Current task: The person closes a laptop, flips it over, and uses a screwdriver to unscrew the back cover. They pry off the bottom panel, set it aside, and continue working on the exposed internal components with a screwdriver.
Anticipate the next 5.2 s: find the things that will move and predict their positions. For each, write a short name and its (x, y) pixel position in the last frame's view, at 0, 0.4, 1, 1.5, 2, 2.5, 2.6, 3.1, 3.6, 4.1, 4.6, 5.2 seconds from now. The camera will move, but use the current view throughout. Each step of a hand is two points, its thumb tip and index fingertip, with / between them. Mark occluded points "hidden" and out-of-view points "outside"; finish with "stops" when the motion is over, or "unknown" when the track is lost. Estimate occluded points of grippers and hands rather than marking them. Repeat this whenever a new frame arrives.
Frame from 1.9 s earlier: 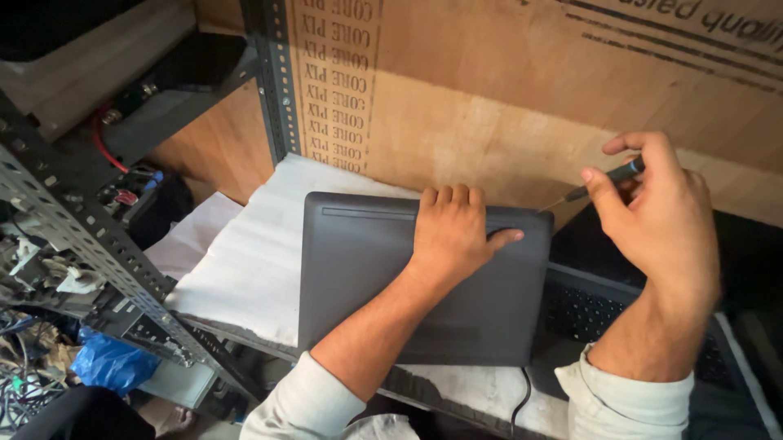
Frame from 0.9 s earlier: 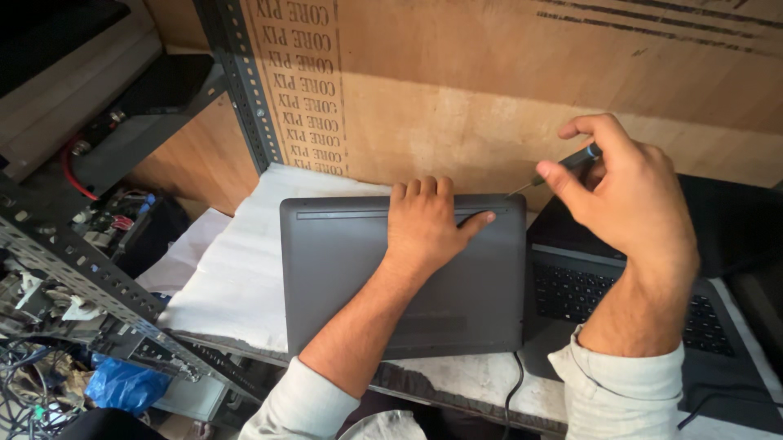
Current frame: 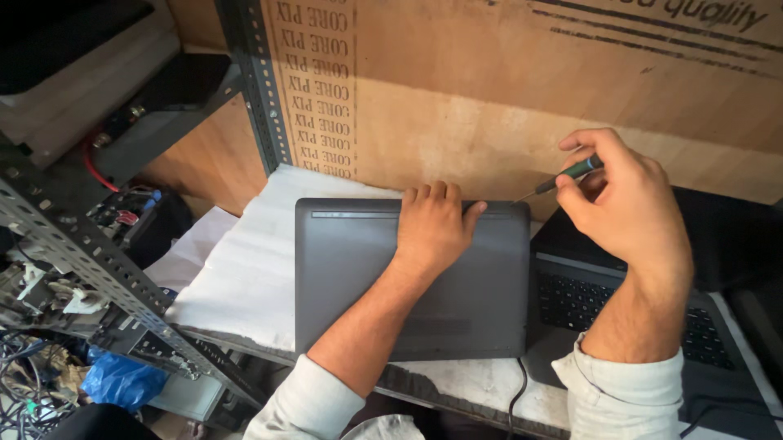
dark gray laptop: (412, 280) (413, 280) (414, 279) (389, 285) (377, 282) (399, 278) (399, 277) (401, 270) (409, 278) (404, 275) (396, 277) (396, 283)
gray laptop bottom cover: (412, 280) (413, 280) (414, 279) (389, 285) (376, 282) (399, 278) (399, 277) (401, 270) (408, 278) (404, 275) (396, 277) (396, 281)
black and green screwdriver: (565, 176) (554, 170) (553, 159) (316, 190) (288, 180) (278, 155) (291, 147) (281, 146) (285, 158) (300, 150) (306, 157) (328, 175)
left hand: (481, 206)/(452, 199) (475, 201)/(460, 184) (457, 195)/(452, 186) (450, 194)/(454, 192) (426, 192)/(446, 192) (450, 177)/(448, 181) (449, 181)/(449, 186) (445, 184)/(444, 192) (439, 182)/(437, 195) (445, 191)/(438, 193) (432, 193)/(434, 197) (425, 207)/(428, 203)
right hand: (558, 179)/(567, 147) (554, 165)/(571, 139) (551, 154)/(578, 129) (320, 197)/(309, 149) (294, 182)/(282, 132) (274, 164)/(254, 102) (288, 159)/(272, 93) (274, 157)/(256, 99) (286, 170)/(260, 126) (305, 159)/(272, 113) (290, 135)/(292, 122) (320, 158)/(322, 150)

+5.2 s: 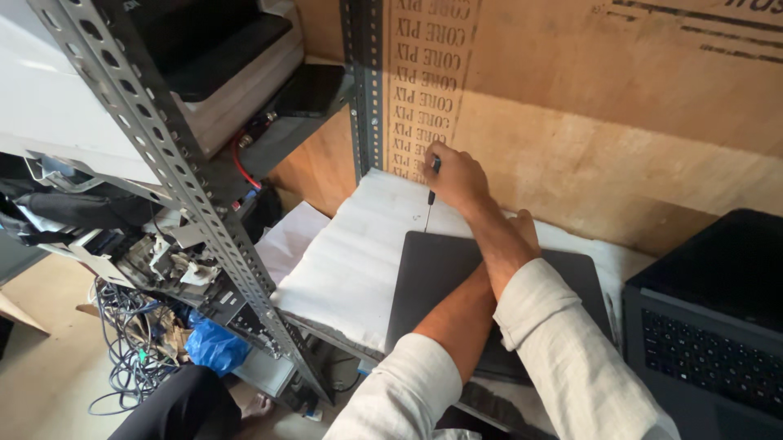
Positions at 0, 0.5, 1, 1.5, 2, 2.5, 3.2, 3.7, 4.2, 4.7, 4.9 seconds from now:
black and green screwdriver: (433, 187) (431, 191) (439, 193) (440, 192) (440, 202) (450, 202) (459, 195) (478, 192) (481, 192) (547, 131) (638, 203)
left hand: (539, 232)/(540, 227) (542, 233)/(543, 223) (371, 156)/(383, 169) (432, 202)/(441, 196) (442, 225)/(443, 211) (430, 235)/(432, 233) (423, 214)/(428, 214) (422, 209)/(428, 207) (414, 207)/(425, 204) (429, 222)/(426, 210) (427, 220)/(426, 213)
right hand: (427, 169)/(430, 162) (417, 178)/(415, 165) (428, 184)/(436, 169) (429, 182)/(441, 163) (437, 193)/(443, 172) (449, 189)/(456, 171) (463, 179)/(471, 165) (490, 174)/(499, 163) (494, 173)/(504, 165) (552, 146)/(586, 149) (629, 221)/(691, 228)

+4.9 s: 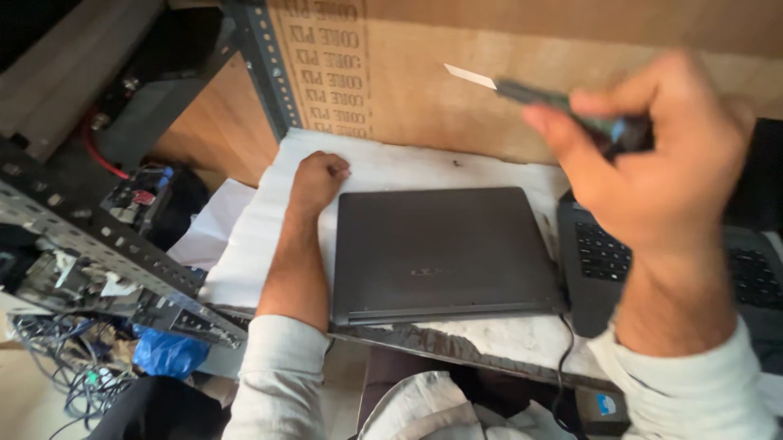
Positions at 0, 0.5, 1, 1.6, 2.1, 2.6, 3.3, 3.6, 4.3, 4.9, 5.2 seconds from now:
black and green screwdriver: (551, 101) (563, 190) (550, 208) stops
left hand: (354, 168)/(352, 160) (421, 191)/(417, 184) (470, 191)/(442, 180) (452, 191)/(439, 186) (457, 188)/(442, 182) (460, 177)/(446, 179) (463, 185)/(443, 178) (447, 174)/(437, 180) (444, 171)/(429, 178) (445, 172)/(432, 184) (429, 166)/(416, 173)
right hand: (541, 123)/(603, 118) (561, 216)/(560, 195) (553, 221)/(553, 206) (469, 188)/(476, 187) (467, 192)/(476, 187) (469, 188)/(476, 185) (469, 189)/(477, 184) (468, 193)/(478, 187) (477, 181)/(495, 186) stops

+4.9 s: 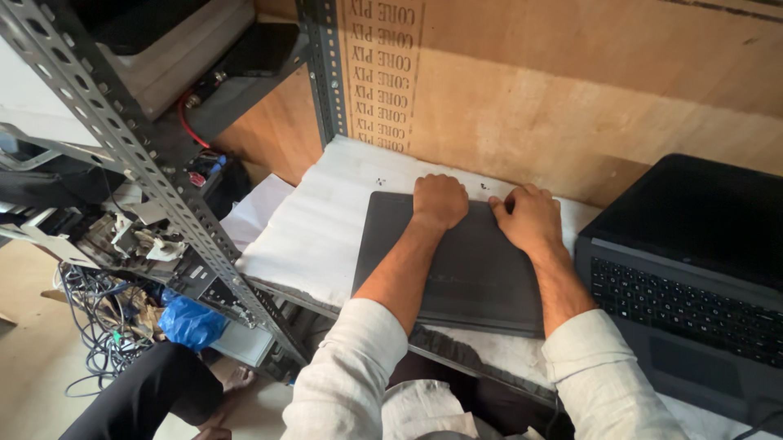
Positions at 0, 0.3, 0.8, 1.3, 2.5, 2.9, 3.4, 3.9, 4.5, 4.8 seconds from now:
left hand: (465, 185)/(452, 196) (450, 178)/(438, 184) (415, 185)/(401, 192) (409, 181)/(400, 186) (422, 182)/(408, 189) (422, 180)/(409, 189) (427, 180)/(412, 189) (393, 195)/(370, 199) (384, 217)/(365, 229) (380, 221)/(376, 216)
right hand: (492, 202)/(509, 208) (494, 201)/(510, 209) (492, 203)/(508, 213) (490, 205)/(505, 213) (488, 202)/(502, 212) (489, 203)/(502, 213) (491, 207)/(505, 217) (494, 209)/(509, 218) (503, 206)/(513, 211) (526, 212)/(541, 216)

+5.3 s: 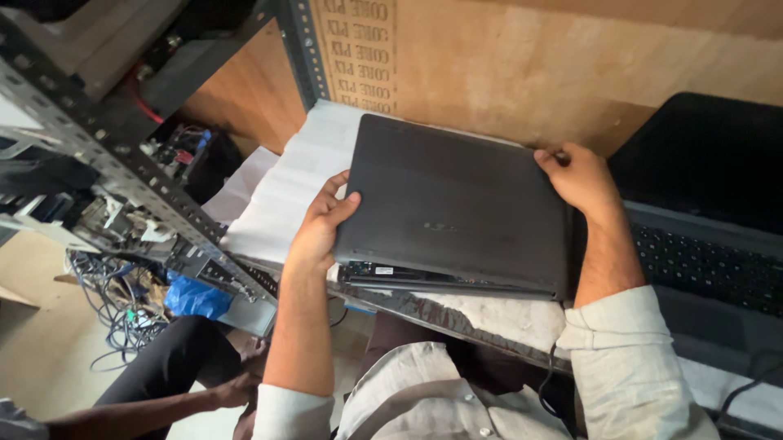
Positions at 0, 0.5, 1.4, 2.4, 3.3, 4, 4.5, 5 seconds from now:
dark gray laptop: (453, 232) (453, 232) (453, 232) (453, 232) (453, 232) (453, 232) (449, 233) (434, 227)
gray laptop bottom cover: (455, 202) (459, 159) (425, 86) (397, 95) (390, 66) stops
left hand: (358, 195)/(359, 172) (312, 179)/(320, 157) outside/(361, 41) outside/(331, 55) (317, 12)/(318, 38) (383, 242)/(357, 179) (384, 298)/(339, 215) (367, 281)/(328, 208)
right hand: (541, 155)/(547, 153) (597, 140)/(564, 108) (529, 137)/(515, 149) (503, 158)/(496, 137) (531, 141)/(524, 133) (545, 179)/(549, 172) (540, 181)/(555, 169) (542, 174)/(540, 162)

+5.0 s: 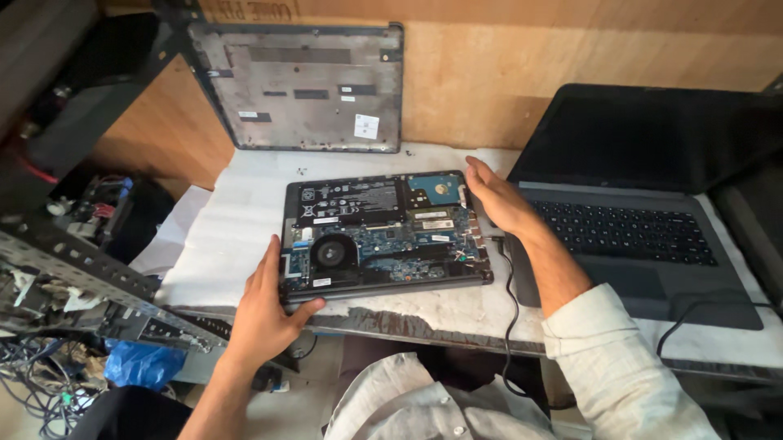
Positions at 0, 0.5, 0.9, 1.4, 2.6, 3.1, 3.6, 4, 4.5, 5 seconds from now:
black and green screwdriver: hidden hidden hidden (488, 187) (494, 169) (477, 177) (462, 167) stops
left hand: (321, 303)/(268, 238) (325, 301)/(271, 237) (324, 303)/(271, 236) (322, 302)/(266, 232) (270, 254)/(272, 241) (265, 252)/(271, 243) (280, 179)/(278, 207) (281, 171)/(282, 198) (269, 156)/(276, 190) (269, 161)/(276, 188)
right hand: (470, 169)/(468, 158) (469, 167)/(461, 153) (472, 176)/(476, 162) (479, 200)/(485, 182) (488, 171)/(501, 171) (472, 184)/(485, 184) (454, 176)/(462, 163) (442, 181)/(456, 155) (459, 158)/(460, 152) (470, 155)/(463, 156)

